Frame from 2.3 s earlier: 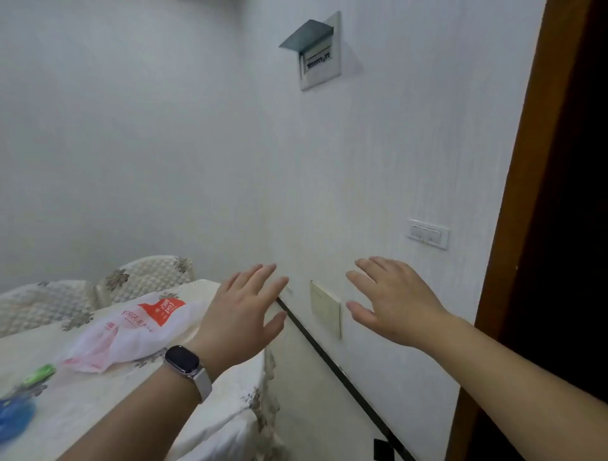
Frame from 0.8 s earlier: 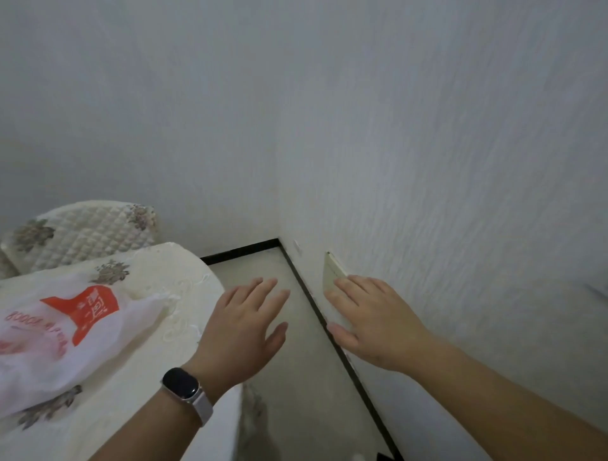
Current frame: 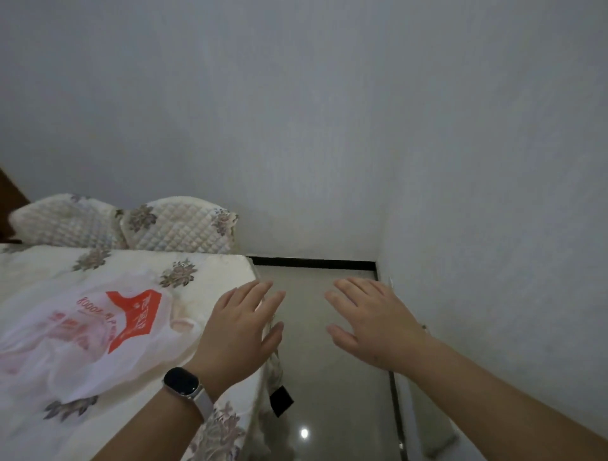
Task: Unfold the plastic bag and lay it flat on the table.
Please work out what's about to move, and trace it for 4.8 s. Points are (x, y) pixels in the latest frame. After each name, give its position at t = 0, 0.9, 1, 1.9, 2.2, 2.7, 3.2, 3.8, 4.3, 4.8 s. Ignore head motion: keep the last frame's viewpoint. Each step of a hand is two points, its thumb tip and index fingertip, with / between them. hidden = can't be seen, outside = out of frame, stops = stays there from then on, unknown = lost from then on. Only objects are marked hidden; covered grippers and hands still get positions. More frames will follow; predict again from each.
white plastic bag with red print: (85, 337) (85, 337) (85, 337) (110, 328) (129, 315) (177, 309) (191, 320) (187, 311) (180, 302) (179, 307)
left hand: (277, 326)/(277, 299) (167, 304)/(156, 300) (165, 306)/(147, 305) (147, 339)/(146, 335) (122, 321)/(115, 324) (82, 350)/(80, 342) (121, 350)/(127, 360) (123, 351)/(123, 362) (122, 331)/(95, 337) (190, 333)/(171, 325)
right hand: (331, 325)/(333, 296) (204, 283)/(195, 275) (197, 285)/(187, 280) (165, 307)/(149, 310) (144, 282)/(141, 286) (147, 273)/(124, 261) (168, 270)/(164, 271) (159, 272)/(156, 272) (159, 277)/(138, 272) (204, 287)/(192, 285)

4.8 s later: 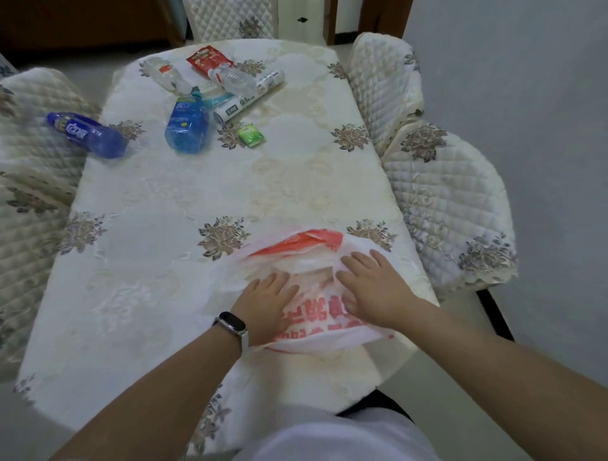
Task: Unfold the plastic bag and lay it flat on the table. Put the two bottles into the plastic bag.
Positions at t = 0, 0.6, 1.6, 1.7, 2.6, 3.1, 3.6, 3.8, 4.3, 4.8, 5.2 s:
white plastic bag with red print: (309, 290) (294, 272) stops
left hand: (290, 317)/(295, 284) (275, 324)/(280, 292) outside outside outside outside outside outside outside outside outside
right hand: (351, 304)/(349, 282) (334, 307)/(333, 279) (58, 440)/(51, 394) (11, 456)/(8, 409) outside outside outside outside outside outside outside

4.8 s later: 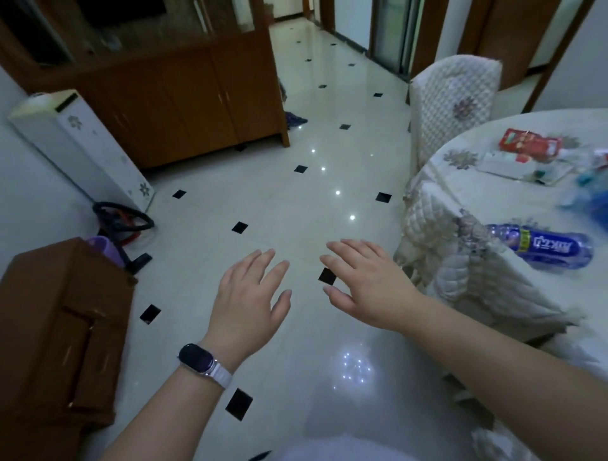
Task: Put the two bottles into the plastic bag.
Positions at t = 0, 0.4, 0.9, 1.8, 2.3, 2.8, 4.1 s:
blue-labelled bottle with blue cap: (541, 246) (541, 246) (541, 246) (541, 246) (524, 244) (526, 241) (447, 298)
clear bottle with red label and green neck tag: (513, 165) (513, 165) (513, 165) (513, 165) (513, 165) (519, 167) (534, 243)
left hand: (284, 291)/(280, 266) (341, 212)/(343, 196) (366, 145)/(375, 133) (475, 145)/(488, 142) (506, 151)/(522, 145) (506, 163)/(513, 159) (507, 229)/(537, 230)
right hand: (331, 288)/(332, 261) (387, 219)/(395, 204) (402, 150)/(417, 145) (516, 181)/(536, 196) (533, 225)/(567, 246) (520, 217)/(549, 241) (457, 261)/(469, 311)

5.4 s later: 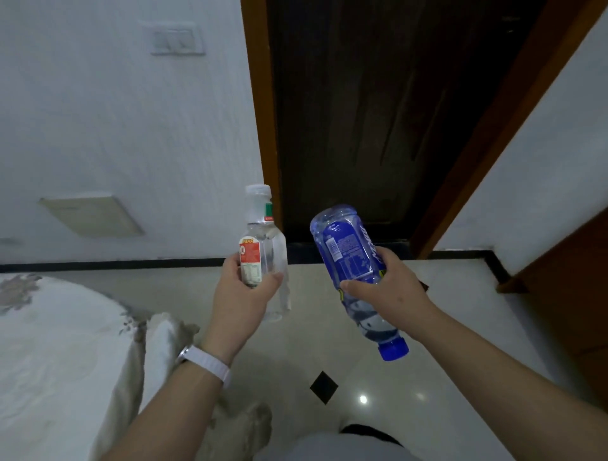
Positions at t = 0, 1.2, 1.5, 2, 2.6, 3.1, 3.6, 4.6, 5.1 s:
blue-labelled bottle with blue cap: (356, 278) (214, 147) (146, 137) (36, 152) outside outside outside outside outside
clear bottle with red label and green neck tag: (263, 255) (153, 147) (82, 148) outside outside outside outside outside outside
left hand: (279, 272)/(259, 255) (168, 153)/(151, 151) (98, 153)/(82, 151) outside outside outside outside outside outside
right hand: (340, 282)/(363, 249) (204, 142)/(208, 132) (132, 132)/(135, 122) (16, 146)/(13, 137) outside outside outside outside outside

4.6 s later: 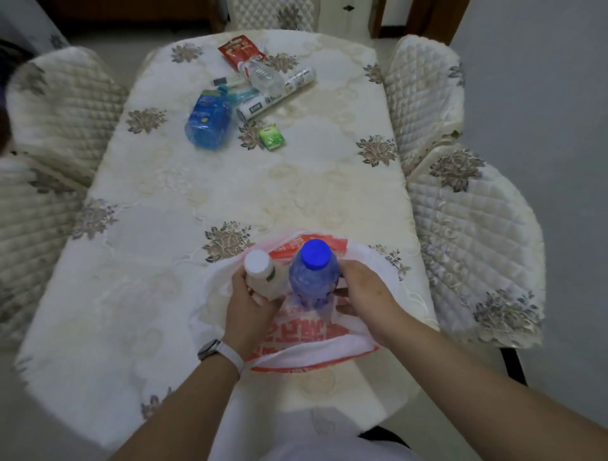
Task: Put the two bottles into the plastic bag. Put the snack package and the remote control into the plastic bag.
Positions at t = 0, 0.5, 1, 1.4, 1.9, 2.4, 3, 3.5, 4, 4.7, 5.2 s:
left hand: (283, 296)/(254, 265) (261, 326)/(240, 291) (94, 436)/(91, 393) outside outside outside outside outside outside outside outside
right hand: (343, 265)/(330, 278) (339, 304)/(337, 288) (160, 430)/(177, 379) outside outside outside outside outside outside outside outside

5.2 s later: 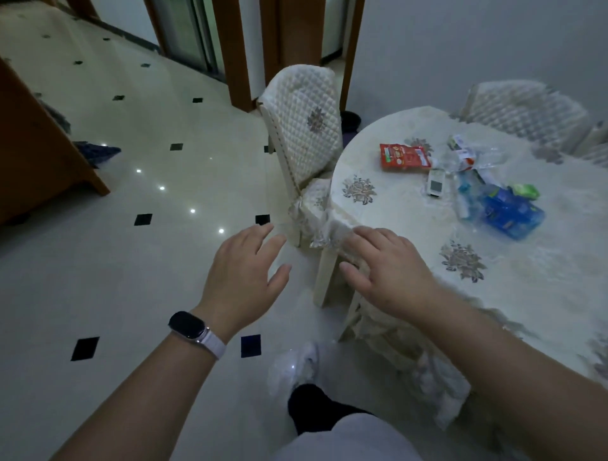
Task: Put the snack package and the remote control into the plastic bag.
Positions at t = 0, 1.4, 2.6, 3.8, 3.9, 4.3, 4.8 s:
red snack package: (405, 157) (405, 157) (404, 160) (386, 137) (385, 133) (382, 144) (347, 264)
white remote control: (436, 183) (436, 183) (435, 179) (390, 169) (388, 160) (381, 160) (292, 308)
left hand: (284, 264)/(277, 240) (329, 107)/(337, 104) (409, 159)/(416, 140) (392, 129)/(397, 128) (391, 127)/(395, 123) (390, 134)/(396, 132) (350, 256)/(362, 263)
right hand: (346, 266)/(348, 243) (343, 125)/(359, 128) (427, 176)/(442, 182) (384, 164)/(383, 168) (380, 156)/(379, 157) (372, 155)/(376, 155) (285, 293)/(284, 302)

